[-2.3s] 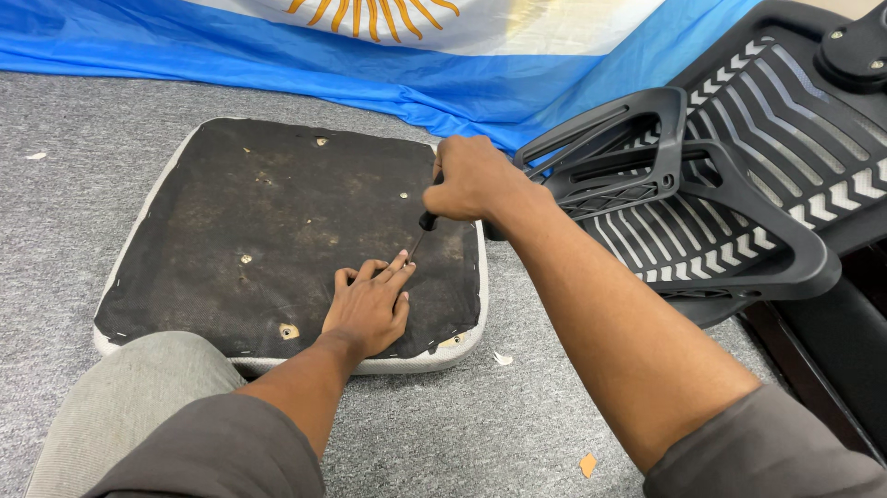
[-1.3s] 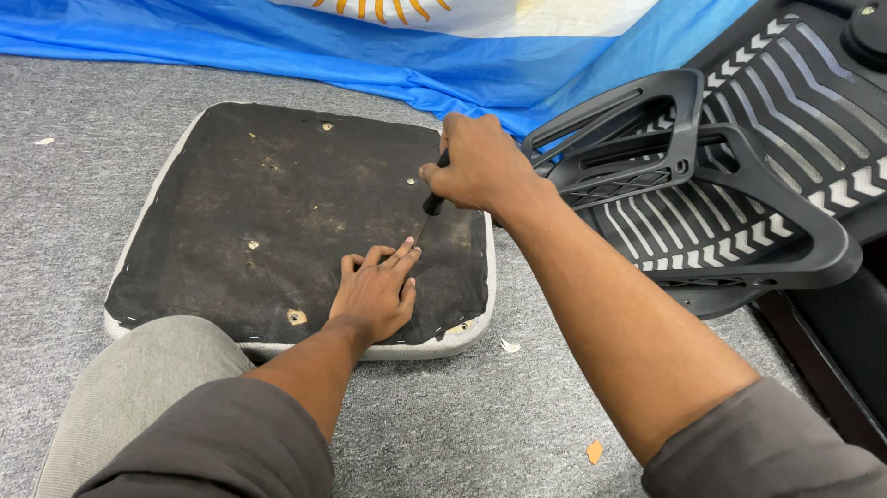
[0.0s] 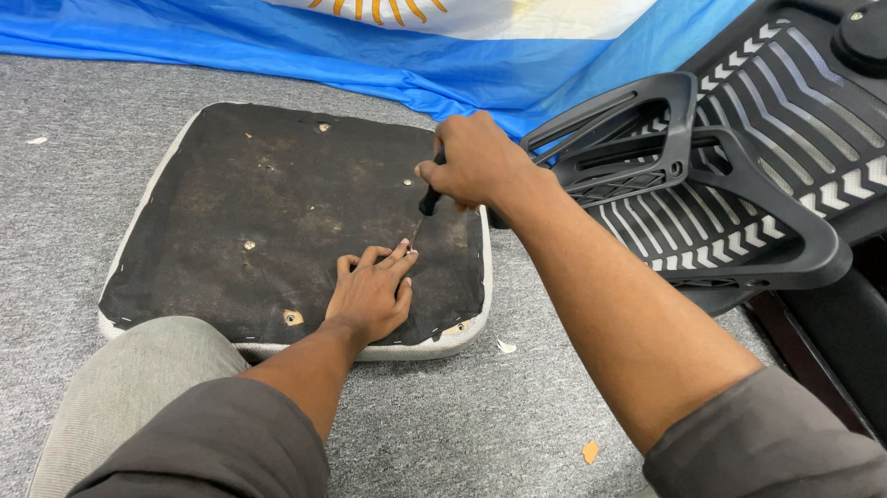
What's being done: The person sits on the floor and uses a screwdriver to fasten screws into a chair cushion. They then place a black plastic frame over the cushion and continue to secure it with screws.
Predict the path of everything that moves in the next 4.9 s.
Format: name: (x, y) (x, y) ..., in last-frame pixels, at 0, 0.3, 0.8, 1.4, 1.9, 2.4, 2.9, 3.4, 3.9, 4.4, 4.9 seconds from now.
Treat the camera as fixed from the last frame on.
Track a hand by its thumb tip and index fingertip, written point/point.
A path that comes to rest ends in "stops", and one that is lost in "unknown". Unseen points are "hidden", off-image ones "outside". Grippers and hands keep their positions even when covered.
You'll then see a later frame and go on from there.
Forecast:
right hand: (422, 171)/(447, 171) (436, 177)/(444, 159) (437, 177)/(446, 174) (425, 172)/(455, 175) (422, 175)/(450, 172) (427, 175)/(447, 178) (418, 182)/(436, 168) (427, 182)/(446, 167) (416, 175)/(434, 152) (428, 187)/(431, 168) (422, 176)/(431, 157)

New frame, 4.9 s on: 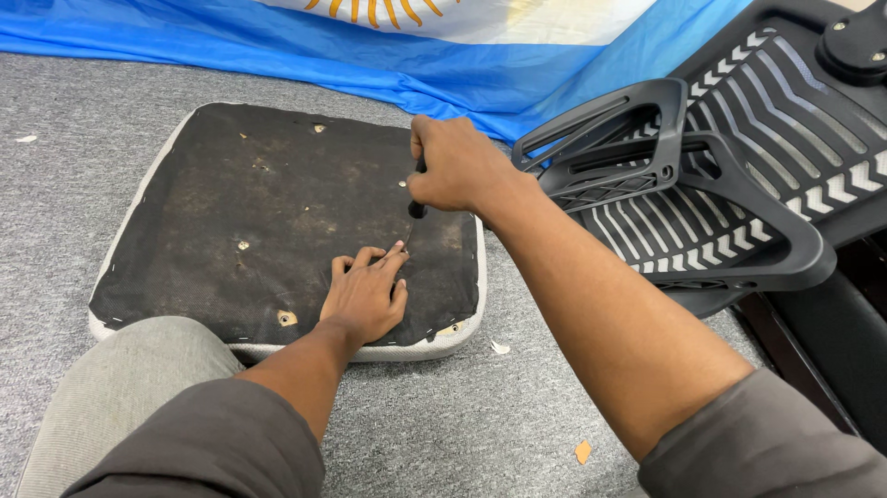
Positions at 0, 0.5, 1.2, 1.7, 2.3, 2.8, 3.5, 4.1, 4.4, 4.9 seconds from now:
right hand: (419, 178)/(428, 160) (427, 175)/(437, 169) (414, 183)/(451, 194) (417, 181)/(454, 185) (417, 187)/(430, 173) (423, 190)/(437, 181) (418, 186)/(441, 178) (415, 186)/(440, 197) (422, 189)/(437, 187) (417, 176)/(435, 171)

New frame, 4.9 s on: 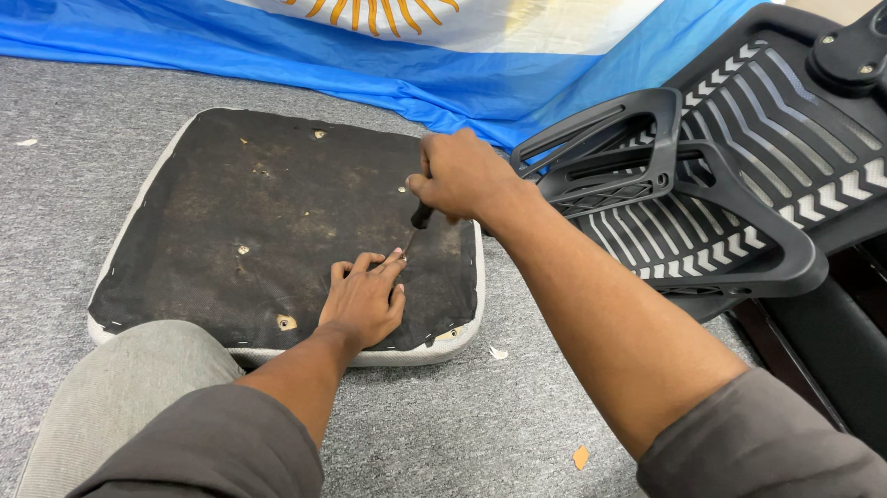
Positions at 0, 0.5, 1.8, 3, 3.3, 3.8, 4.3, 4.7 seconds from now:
right hand: (417, 182)/(435, 177) (422, 183)/(443, 187) (426, 189)/(435, 171) (413, 191)/(438, 196) (421, 190)/(431, 171) (427, 196)/(429, 172) stops

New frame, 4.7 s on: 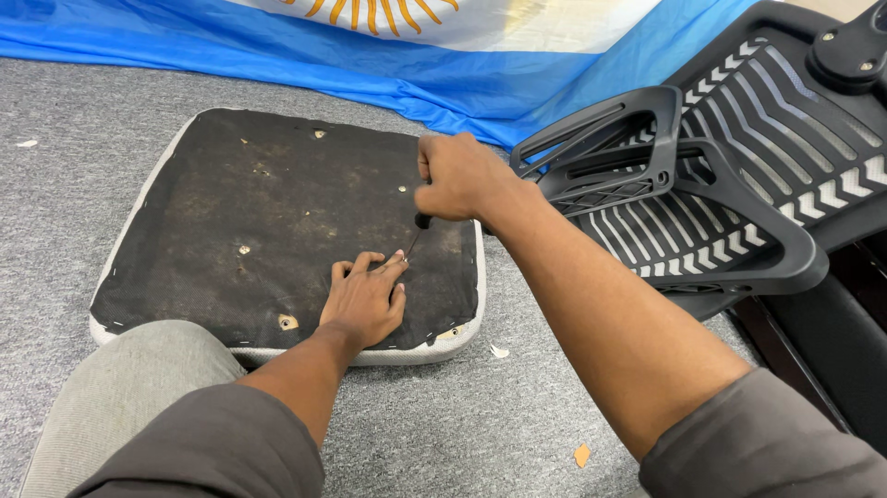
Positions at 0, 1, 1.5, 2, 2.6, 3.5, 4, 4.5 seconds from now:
right hand: (424, 189)/(434, 176) (426, 185)/(437, 168) (420, 189)/(439, 176) (417, 193)/(440, 184) (414, 191)/(443, 196) stops

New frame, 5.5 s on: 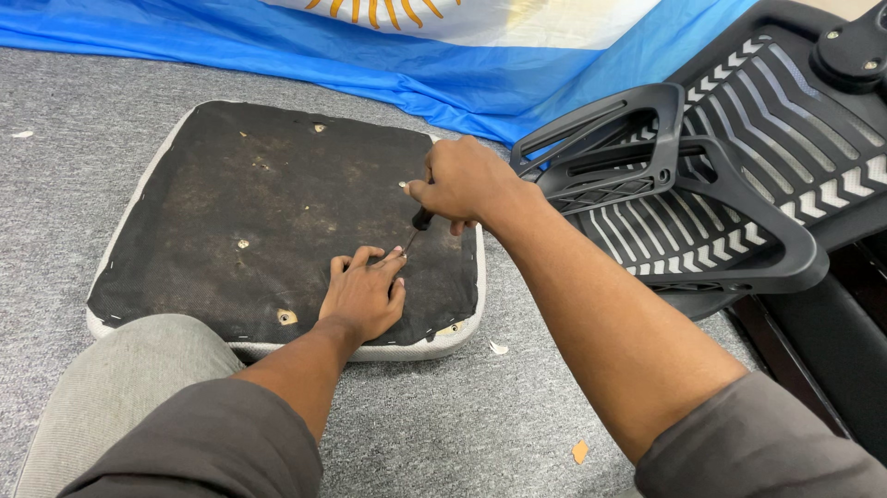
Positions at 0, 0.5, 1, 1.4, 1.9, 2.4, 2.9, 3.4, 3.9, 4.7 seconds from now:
right hand: (417, 193)/(444, 204) (409, 180)/(442, 198) (418, 185)/(451, 203) (413, 186)/(435, 182) (426, 189)/(435, 183) (427, 198)/(428, 181) (428, 197)/(424, 178) (422, 196)/(437, 186) (419, 191)/(440, 178) (414, 185)/(444, 185)

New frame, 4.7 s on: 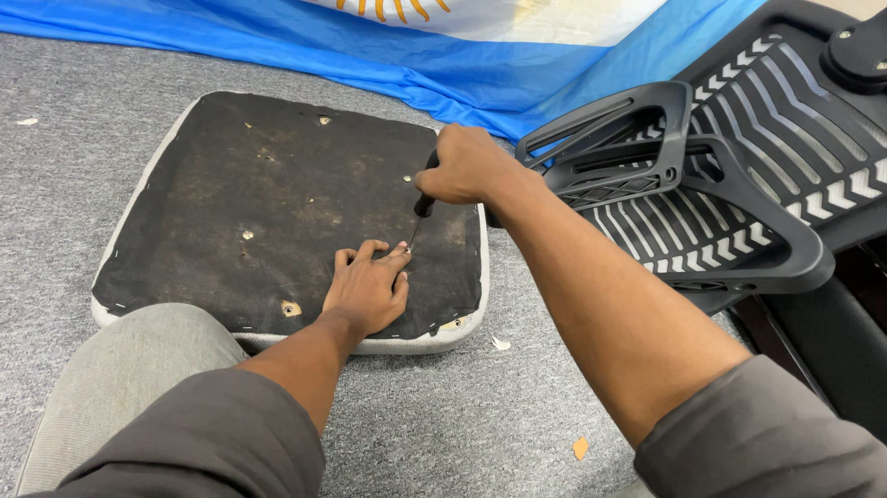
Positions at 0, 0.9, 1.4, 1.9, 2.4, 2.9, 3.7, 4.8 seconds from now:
black-handled screwdriver: (423, 206) (447, 216) (455, 270) (451, 288) (450, 285) (449, 262) (444, 223) (568, 221)
gray seat cushion with black underside: (299, 216) (299, 216) (299, 216) (324, 213) (320, 210) (314, 195) (310, 162) (309, 161)
left hand: (402, 276)/(406, 258) (402, 277)/(405, 255) (400, 285)/(397, 253) (426, 337)/(399, 257) (424, 344)/(398, 255) (421, 325)/(395, 239) (417, 282)/(390, 204) (417, 275)/(389, 199)
right hand: (423, 178)/(452, 180) (454, 185)/(494, 194) (465, 285)/(483, 285) (457, 316)/(476, 310) (459, 318)/(474, 305) (455, 296)/(474, 281) (450, 255)/(469, 242) (549, 231)/(553, 245)

